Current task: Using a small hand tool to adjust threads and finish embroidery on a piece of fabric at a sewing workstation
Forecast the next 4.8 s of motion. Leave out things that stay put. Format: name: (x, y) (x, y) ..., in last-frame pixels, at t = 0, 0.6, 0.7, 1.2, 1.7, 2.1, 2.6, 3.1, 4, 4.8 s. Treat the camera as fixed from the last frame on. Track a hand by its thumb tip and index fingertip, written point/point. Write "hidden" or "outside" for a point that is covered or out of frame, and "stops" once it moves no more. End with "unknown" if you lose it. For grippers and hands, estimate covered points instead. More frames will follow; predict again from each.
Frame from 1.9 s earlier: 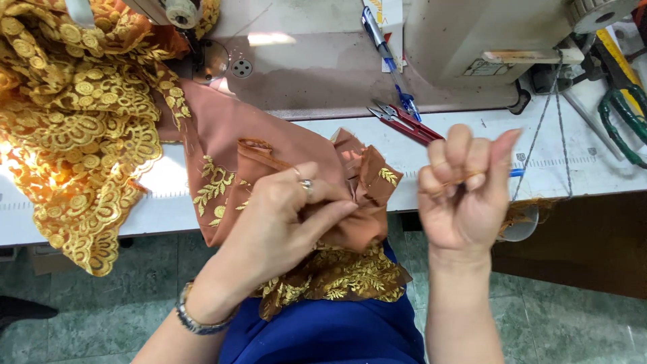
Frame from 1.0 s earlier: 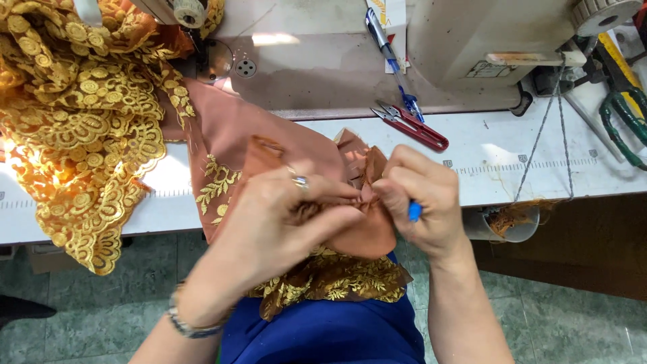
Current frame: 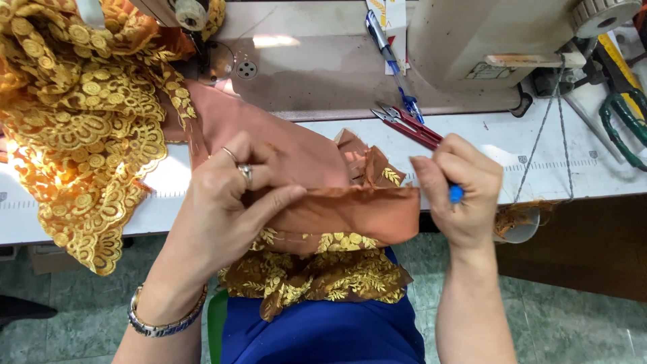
blue-handled seam ripper: (456, 193) (463, 191) (454, 193) (448, 194) (476, 170) (467, 186) (500, 183) (543, 171) (553, 175) (412, 224)
left hand: (302, 190)/(302, 185) (340, 195)/(330, 198) (339, 193)/(340, 196) (358, 204)/(356, 200) (349, 207)/(345, 210) (360, 210)/(362, 202) (330, 208)/(322, 209) (284, 200)/(278, 206) (375, 193)/(369, 199) (361, 198)/(351, 206)
right hand: (416, 155)/(430, 186) (419, 156)/(436, 192) (412, 157)/(419, 194) (415, 168)/(416, 195) (468, 137)/(443, 188) (458, 149)/(415, 197) (497, 144)/(450, 192) (547, 131)/(501, 181) (553, 134)/(503, 182) (371, 200)/(373, 193)

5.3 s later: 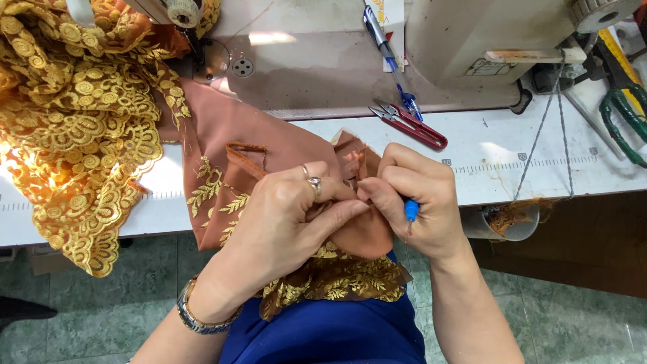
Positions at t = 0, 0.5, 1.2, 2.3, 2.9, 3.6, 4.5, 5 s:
blue-handled seam ripper: (411, 210) (432, 204) (474, 191) (441, 199) (481, 169) (486, 178) (386, 219) (416, 205)
left hand: (360, 203)/(359, 202) (343, 205)/(333, 208) (270, 187)/(270, 191) (404, 209)/(400, 195) (370, 200)/(377, 195) (384, 210)/(390, 192) (336, 218)/(320, 217) (338, 205)/(312, 215)
right hand: (365, 178)/(382, 203) (382, 171)/(411, 199) (424, 155)/(450, 192) (401, 163)/(417, 194) (482, 132)/(447, 181) (481, 140)/(442, 197) (347, 194)/(373, 203) (377, 179)/(404, 198)

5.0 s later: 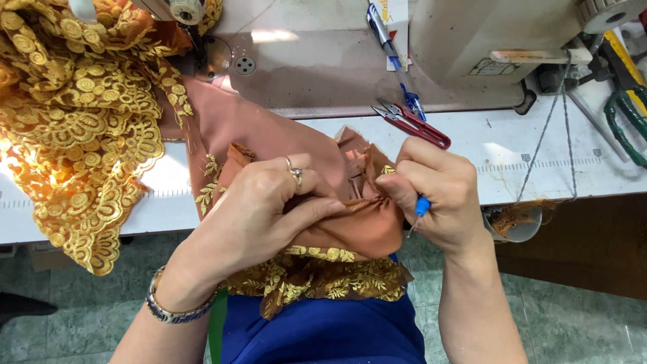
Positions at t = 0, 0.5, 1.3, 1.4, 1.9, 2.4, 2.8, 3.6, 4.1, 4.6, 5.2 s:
blue-handled seam ripper: (422, 206) (446, 194) (433, 190) (440, 194) (448, 193) (454, 196) (462, 196) (493, 182) (476, 193) (500, 197) (501, 194)
left hand: (343, 206)/(316, 215) (310, 207)/(305, 210) (401, 202)/(393, 189) (409, 201)/(394, 196) (369, 195)/(368, 196) (330, 178)/(331, 180) (367, 202)/(359, 199) (362, 197)/(375, 193) (357, 188)/(359, 161) (382, 204)/(386, 199) (369, 205)/(367, 202)
right hand: (382, 180)/(409, 199) (408, 167)/(430, 194) (397, 156)/(414, 182) (403, 157)/(414, 183) (404, 160)/(436, 191) (399, 207)/(448, 198) (404, 185)/(450, 203) (487, 155)/(444, 208) (456, 167)/(420, 206) (489, 161)/(439, 204) (509, 159)/(452, 189)

